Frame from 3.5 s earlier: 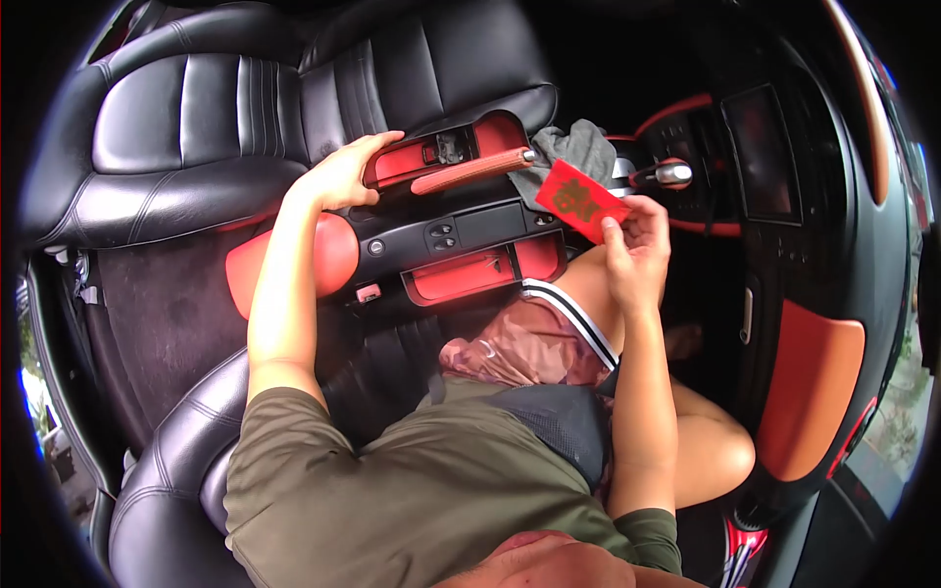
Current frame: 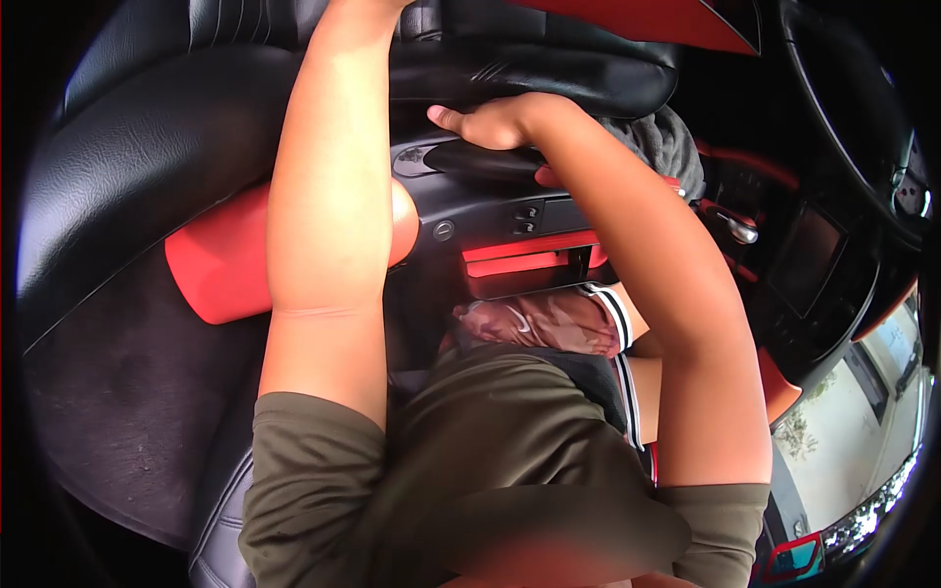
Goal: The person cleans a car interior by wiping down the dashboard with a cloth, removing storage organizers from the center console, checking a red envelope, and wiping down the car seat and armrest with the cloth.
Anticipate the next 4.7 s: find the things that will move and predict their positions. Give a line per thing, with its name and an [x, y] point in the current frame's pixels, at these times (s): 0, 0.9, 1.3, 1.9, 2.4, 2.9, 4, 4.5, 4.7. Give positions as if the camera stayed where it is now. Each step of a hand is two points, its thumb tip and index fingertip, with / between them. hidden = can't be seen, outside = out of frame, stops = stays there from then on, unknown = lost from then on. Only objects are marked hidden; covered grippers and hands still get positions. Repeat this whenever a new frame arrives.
red and black storage organizer: [647, 21] [545, 94] [530, 100] [523, 116] stops
red and black storage organizer: [532, 265] [532, 265] [537, 255] [672, 325] [689, 360] [631, 357] [535, 278] stops
grey cleaning cloth: [662, 150] [662, 150] [662, 150] [662, 150] [662, 150] [662, 150] [646, 160] [521, 236] [483, 233]
left hand: outside [430, 101]/[443, 17] [428, 137]/[476, 58] [533, 140]/[526, 84] [496, 100]/[481, 52] [474, 41]/[460, 31] [305, 392]/[272, 368] [362, 546]/[335, 509] [344, 571]/[319, 531]
right hand: [425, 114]/[465, 113] [697, 334]/[694, 321] [566, 287]/[573, 262] [690, 356]/[700, 329] [700, 393]/[719, 369] [647, 380]/[653, 370] [663, 200]/[687, 182] [445, 318]/[439, 282] [438, 307]/[432, 270]

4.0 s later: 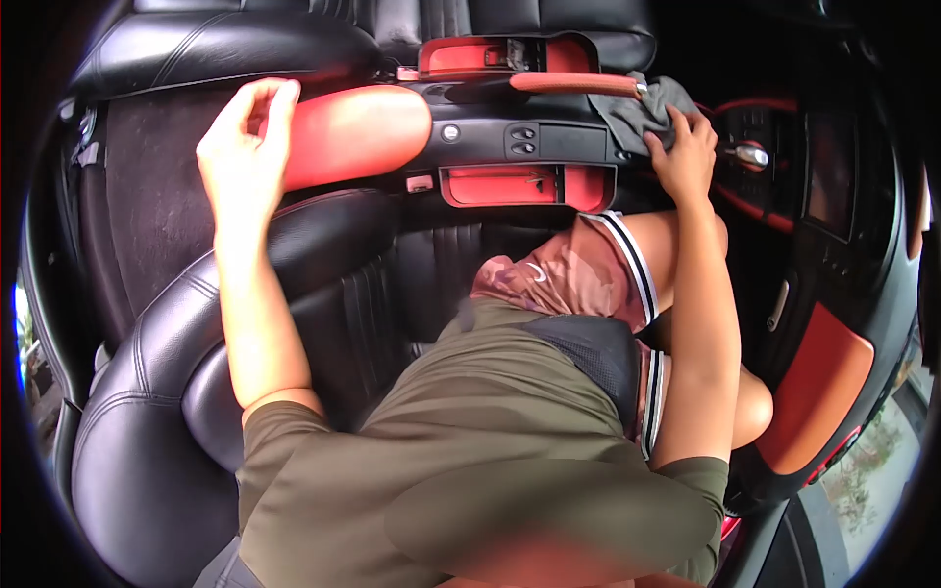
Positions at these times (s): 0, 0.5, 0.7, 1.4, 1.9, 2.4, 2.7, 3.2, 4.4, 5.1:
grey cleaning cloth: [647, 118] [519, 150] [493, 156] [734, 168] [718, 267] [740, 248] [768, 246] [239, 367] [342, 341] [427, 63]
left hand: [309, 92]/[301, 86] [276, 82]/[285, 70] [251, 96]/[267, 77] [334, 91]/[317, 95] [554, 258]/[548, 218] [676, 464]/[718, 406] [520, 374]/[520, 344] [435, 458]/[416, 432] [423, 418]/[406, 381] [179, 317]/[175, 325]
right hand: [657, 132]/[673, 110] [440, 188]/[442, 166] [439, 188]/[441, 164] [720, 163]/[719, 153] [766, 284]/[757, 253] [750, 300]/[746, 265] [776, 319]/[776, 265] [231, 445]/[209, 416] [278, 404]/[231, 388] [349, 34]/outside

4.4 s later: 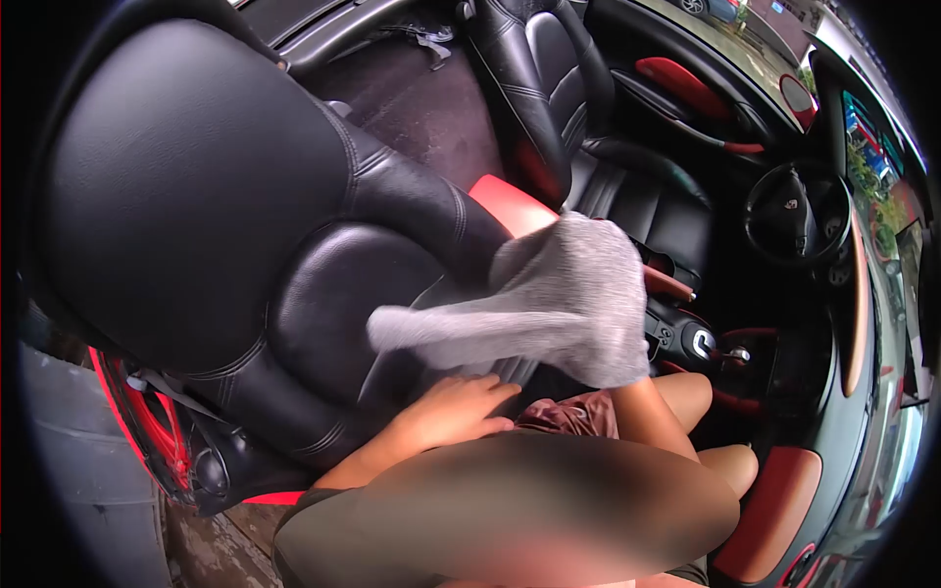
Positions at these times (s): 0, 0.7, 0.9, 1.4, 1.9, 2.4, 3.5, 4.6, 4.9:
grey cleaning cloth: [559, 301] [601, 215] [531, 108] [466, 50] [375, 130] [345, 111] [514, 94] [484, 30] [492, 45]
left hand: [508, 424]/[512, 388] [464, 189]/[454, 187] [451, 151]/[446, 155] [475, 216]/[463, 212] [477, 218]/[466, 207] [477, 214]/[466, 203] [473, 217]/[467, 210] stops
right hand: [535, 284]/[536, 243] [601, 184]/[609, 168] [507, 87]/[511, 67] [450, 83]/[441, 75] [383, 146]/[380, 138] [334, 120]/[336, 117] [500, 115]/[490, 96] [453, 15]/outside [472, 47]/[467, 20]

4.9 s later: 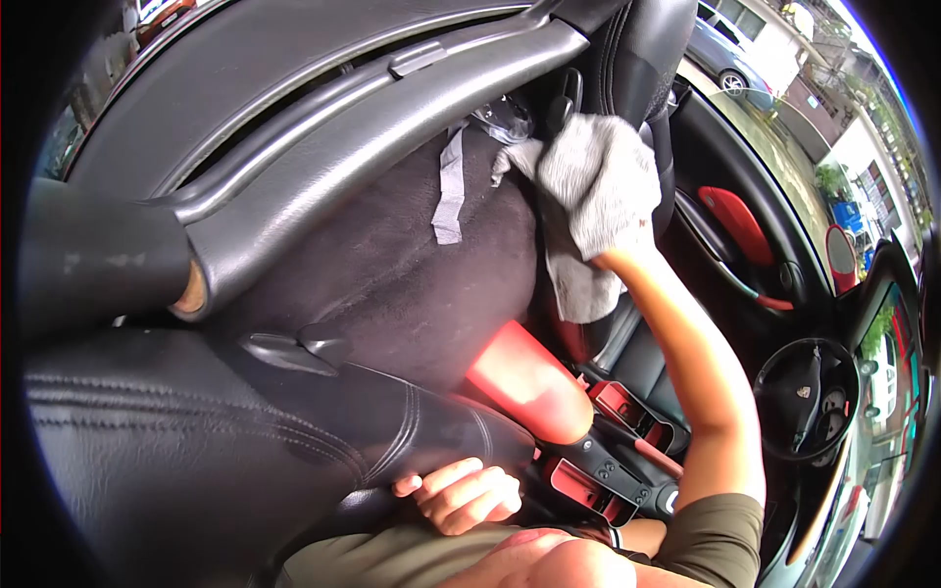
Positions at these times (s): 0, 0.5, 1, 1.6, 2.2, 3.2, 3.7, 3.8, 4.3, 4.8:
grey cleaning cloth: [593, 198] [593, 229] [619, 92] [648, 84] [667, 71] [636, 170] [604, 338] [602, 331] [534, 248] [551, 357]
left hand: [509, 482]/[505, 485] [509, 483]/[501, 485] [514, 487]/[505, 483] [510, 474]/[499, 468] [514, 455]/[504, 449] [495, 465]/[488, 459] [491, 484]/[488, 472] [497, 483]/[494, 470] [513, 490]/[497, 480] [510, 488]/[495, 479]
right hand: [562, 187]/[570, 138] [560, 235]/[591, 175] [643, 28]/[673, 8] [655, 32]/[685, 17] [697, 9]/[683, 10] [628, 150]/[630, 150] [589, 348]/[591, 336] [589, 351]/[593, 337] [536, 287]/[550, 239] [551, 364]/[549, 384]

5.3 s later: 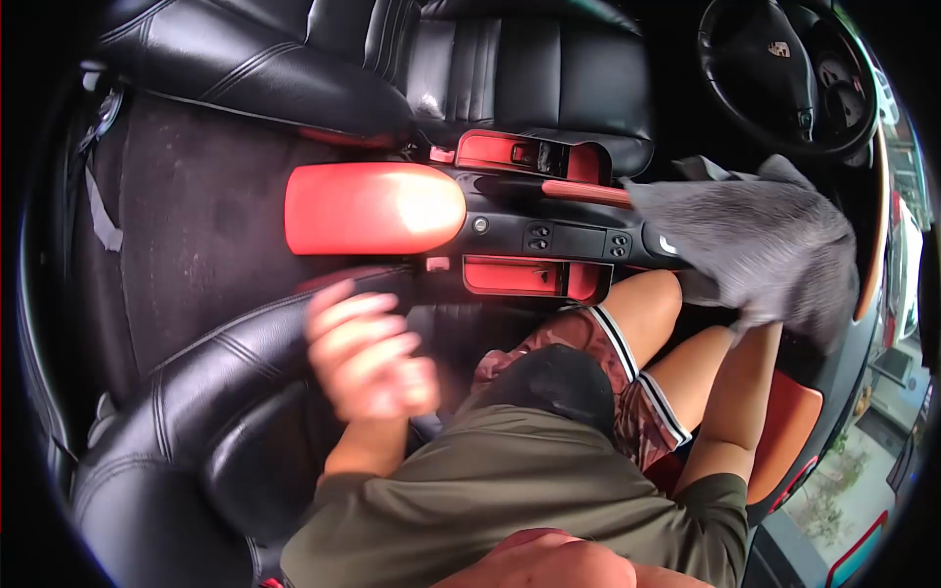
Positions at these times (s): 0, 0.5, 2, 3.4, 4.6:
grey cleaning cloth: [757, 243] [625, 119] [659, 156] outside [461, 54]
left hand: [428, 351]/[407, 337] [551, 333]/[545, 308] [599, 265]/[566, 246] [579, 290]/[570, 277] [600, 276]/[603, 268]
right hand: [748, 219]/[764, 198] [594, 116]/[599, 102] [633, 177]/[654, 148] [515, 4]/outside [431, 97]/[420, 72]

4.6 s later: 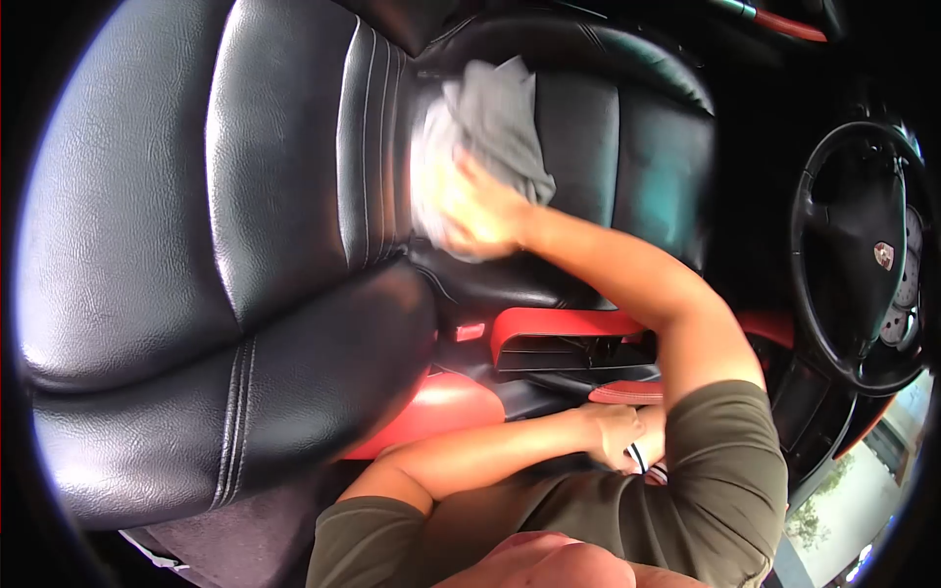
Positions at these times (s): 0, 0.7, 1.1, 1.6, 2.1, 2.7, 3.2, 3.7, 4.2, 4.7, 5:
grey cleaning cloth: [482, 147] [607, 113] [651, 122] [681, 129] [576, 176] [533, 183] [517, 173] [480, 154] [570, 124] [684, 216] [693, 276]
left hand: [627, 469]/[631, 447] [637, 466]/[623, 439] [633, 466]/[631, 445] [642, 465]/[627, 439] [642, 463]/[628, 437] [634, 461]/[625, 435] [636, 459]/[630, 434] [639, 463]/[660, 443] [637, 460]/[640, 431] [638, 466]/[628, 437] [636, 462]/[626, 435]
right hand: [443, 223]/[423, 178] [588, 118]/[619, 82] [562, 115]/[578, 100] [668, 119]/[679, 102] [557, 257]/[541, 225] [537, 233]/[543, 182] [506, 253]/[472, 204] [432, 219]/[420, 170] [539, 142]/[560, 87] [635, 251]/[665, 179] [688, 261]/[683, 277]

